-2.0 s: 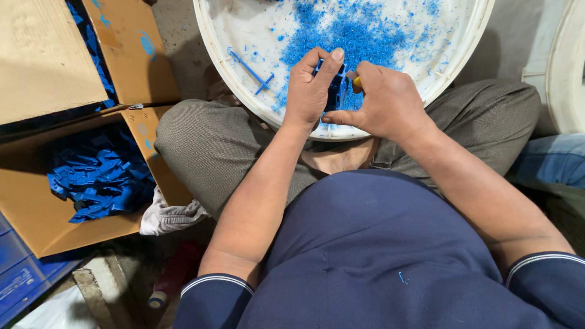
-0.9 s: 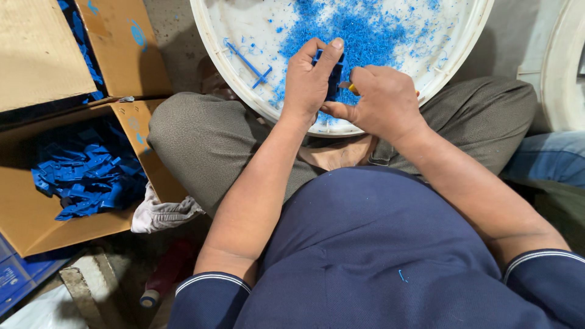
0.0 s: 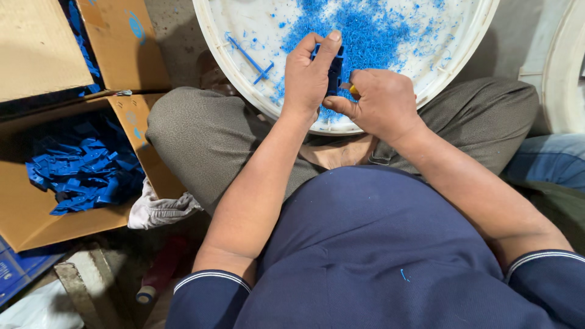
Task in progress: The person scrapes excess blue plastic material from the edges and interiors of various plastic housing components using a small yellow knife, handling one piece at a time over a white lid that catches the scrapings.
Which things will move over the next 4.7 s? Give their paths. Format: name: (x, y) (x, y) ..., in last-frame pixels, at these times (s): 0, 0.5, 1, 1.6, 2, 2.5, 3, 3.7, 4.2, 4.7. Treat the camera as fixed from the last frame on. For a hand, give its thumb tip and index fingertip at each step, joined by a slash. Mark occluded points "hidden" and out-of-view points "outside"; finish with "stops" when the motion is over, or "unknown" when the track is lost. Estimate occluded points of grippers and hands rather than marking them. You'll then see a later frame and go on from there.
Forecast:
yellow utility knife: (354, 90) (359, 75) (357, 82) (358, 45) (350, 59) (361, 70) (356, 72) (353, 72) (350, 76) (361, 75)
left hand: (335, 38)/(335, 57) (311, 36)/(316, 45) (313, 38)/(320, 49) (328, 31)/(331, 48) (330, 32)/(332, 50) (321, 27)/(323, 49) (322, 28)/(323, 50) (323, 29)/(324, 50) (328, 33)/(323, 57) (331, 28)/(327, 53)
right hand: (323, 106)/(361, 95) (331, 92)/(361, 90) (333, 84)/(358, 93) (363, 37)/(372, 41) (352, 55)/(363, 56) (328, 98)/(350, 68) (327, 93)/(352, 72) (328, 91)/(352, 74) (330, 91)/(349, 73) (328, 103)/(356, 78)

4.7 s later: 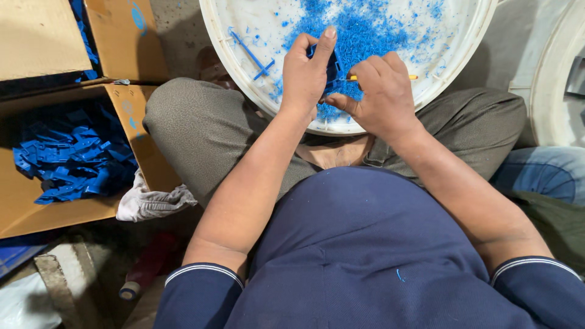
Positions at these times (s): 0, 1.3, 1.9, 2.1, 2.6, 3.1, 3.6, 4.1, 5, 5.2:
blue plastic housing: (333, 69) (341, 73) (336, 83) (333, 80) (349, 70) (305, 64) (319, 79) (321, 76) stops
yellow utility knife: (358, 78) (355, 93) (366, 86) (389, 67) (380, 79) (366, 125) (336, 98) (339, 94) (351, 92) (348, 96)
left hand: (332, 30)/(327, 55) (338, 36)/(333, 57) (346, 46)/(338, 67) (334, 45)/(332, 65) (326, 66)/(337, 61) (288, 46)/(289, 50) (308, 62)/(302, 68) (308, 58)/(302, 66) (305, 53)/(300, 61) (307, 54)/(303, 58)
right hand: (325, 103)/(354, 81) (325, 100)/(360, 98) (341, 93)/(344, 88) (375, 54)/(375, 64) (360, 73)/(367, 74) (364, 126)/(347, 117) (339, 106)/(336, 104) (348, 107)/(342, 97) (356, 104)/(363, 103) (351, 110)/(345, 93)

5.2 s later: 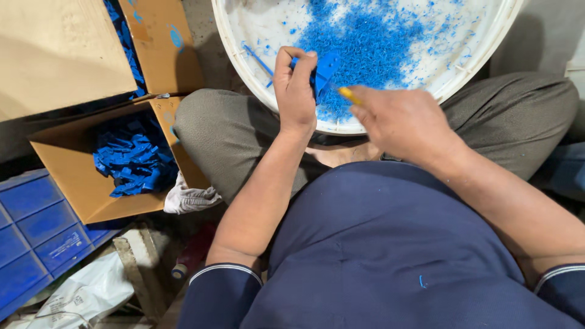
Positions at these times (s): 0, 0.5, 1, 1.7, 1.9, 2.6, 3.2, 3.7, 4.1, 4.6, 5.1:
blue plastic housing: (324, 71) (336, 69) (329, 77) (331, 80) (331, 82) (331, 83) (331, 85) (343, 72) (361, 60) (345, 84) (334, 91)
yellow utility knife: (350, 95) (360, 79) (347, 94) (342, 104) (342, 108) (346, 103) (343, 108) (365, 93) (370, 77) (368, 64) (365, 102)
left hand: (311, 55)/(307, 59) (326, 52)/(328, 54) (321, 60)/(315, 64) (322, 63)/(316, 68) (322, 66)/(317, 69) (324, 67)/(317, 72) (323, 69)/(316, 71) (333, 57)/(324, 61) (364, 48)/(365, 37) (338, 83)/(338, 59) (355, 124)/(346, 82)
right hand: (353, 110)/(348, 92) (363, 91)/(358, 79) (355, 106)/(360, 101) (348, 114)/(347, 109) (348, 117)/(347, 117) (350, 116)/(352, 112) (352, 117)/(348, 113) (365, 105)/(371, 97) (381, 95)/(381, 85) (360, 81)/(373, 84) (371, 105)/(366, 95)

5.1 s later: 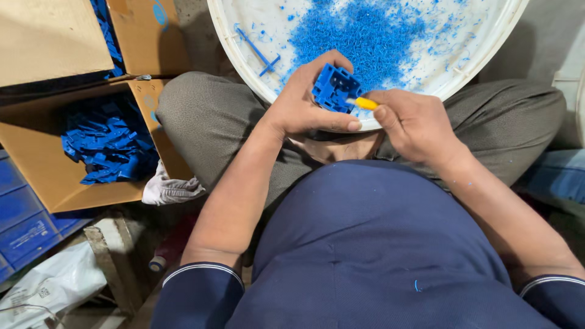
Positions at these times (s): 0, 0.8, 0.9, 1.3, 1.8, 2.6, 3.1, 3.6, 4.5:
yellow utility knife: (367, 103) (353, 105) (353, 106) (355, 97) (356, 96) (367, 95) stops
left hand: (356, 126)/(348, 81) (354, 125)/(351, 84) (357, 125)/(351, 84) (369, 110)/(350, 75) (375, 106)/(352, 73) (372, 107)/(348, 69) (371, 111)/(352, 72) (370, 106)/(351, 72) (355, 101)/(351, 69)
right hand: (373, 107)/(368, 95) (358, 112)/(363, 102) (360, 112)/(363, 100) (367, 107)/(362, 92) (367, 106)/(364, 94) (373, 99)/(369, 93) (370, 100)/(370, 95) (371, 103)/(369, 93) (370, 95)/(378, 103)

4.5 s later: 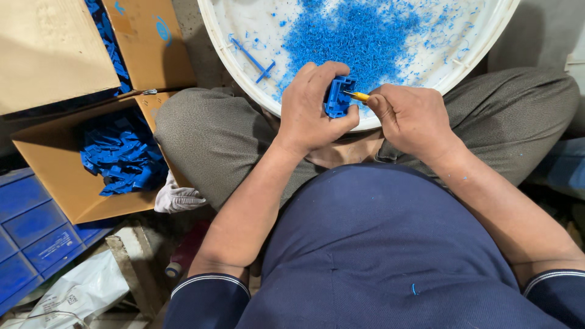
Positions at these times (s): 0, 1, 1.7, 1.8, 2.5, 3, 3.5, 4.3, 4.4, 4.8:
blue plastic housing: (339, 97) (338, 98) (337, 92) (337, 92) (339, 95) (334, 86) (339, 94) stops
left hand: (352, 104)/(345, 73) (353, 110)/(346, 79) (371, 103)/(340, 74) (372, 104)/(339, 73) (369, 103)/(344, 76) (368, 99)/(339, 71) (367, 110)/(349, 76) (366, 110)/(349, 76) (365, 108)/(348, 77) (358, 113)/(351, 79)
right hand: (366, 98)/(376, 105) (363, 101)/(372, 107) (367, 102)/(360, 86) (368, 96)/(367, 99) (364, 99)/(363, 101) (366, 99)/(363, 90) (371, 102)/(365, 88) (368, 101)/(367, 90) (367, 101)/(366, 90) (363, 106)/(365, 107)

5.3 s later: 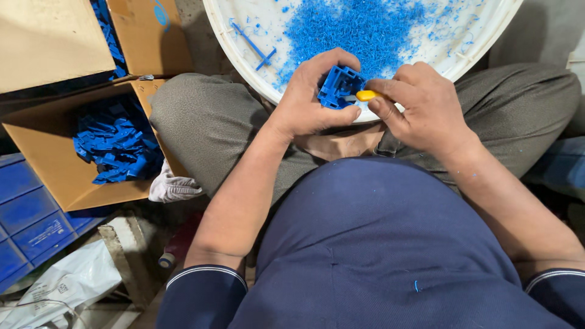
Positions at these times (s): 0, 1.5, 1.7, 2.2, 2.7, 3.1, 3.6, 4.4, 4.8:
blue plastic housing: (341, 88) (343, 90) (344, 90) (333, 84) (365, 82) (369, 71) (344, 61) (345, 69) (338, 64)
yellow utility knife: (367, 95) (361, 95) (360, 101) (413, 68) (389, 69) (401, 50) (391, 46) (385, 64) (375, 92)
left hand: (356, 111)/(355, 74) (361, 115)/(357, 74) (363, 116)/(358, 76) (352, 104)/(337, 61) (354, 88)/(358, 49) (384, 88)/(367, 62) (350, 82)/(343, 38) (345, 81)/(343, 45) (339, 75)/(337, 38)
right hand: (370, 101)/(371, 87) (366, 99)/(373, 98) (365, 104)/(368, 101) (421, 66)/(399, 76) (371, 82)/(379, 61) (386, 63)/(383, 62) (397, 55)/(382, 45) (383, 65)/(388, 65) (375, 96)/(370, 88)

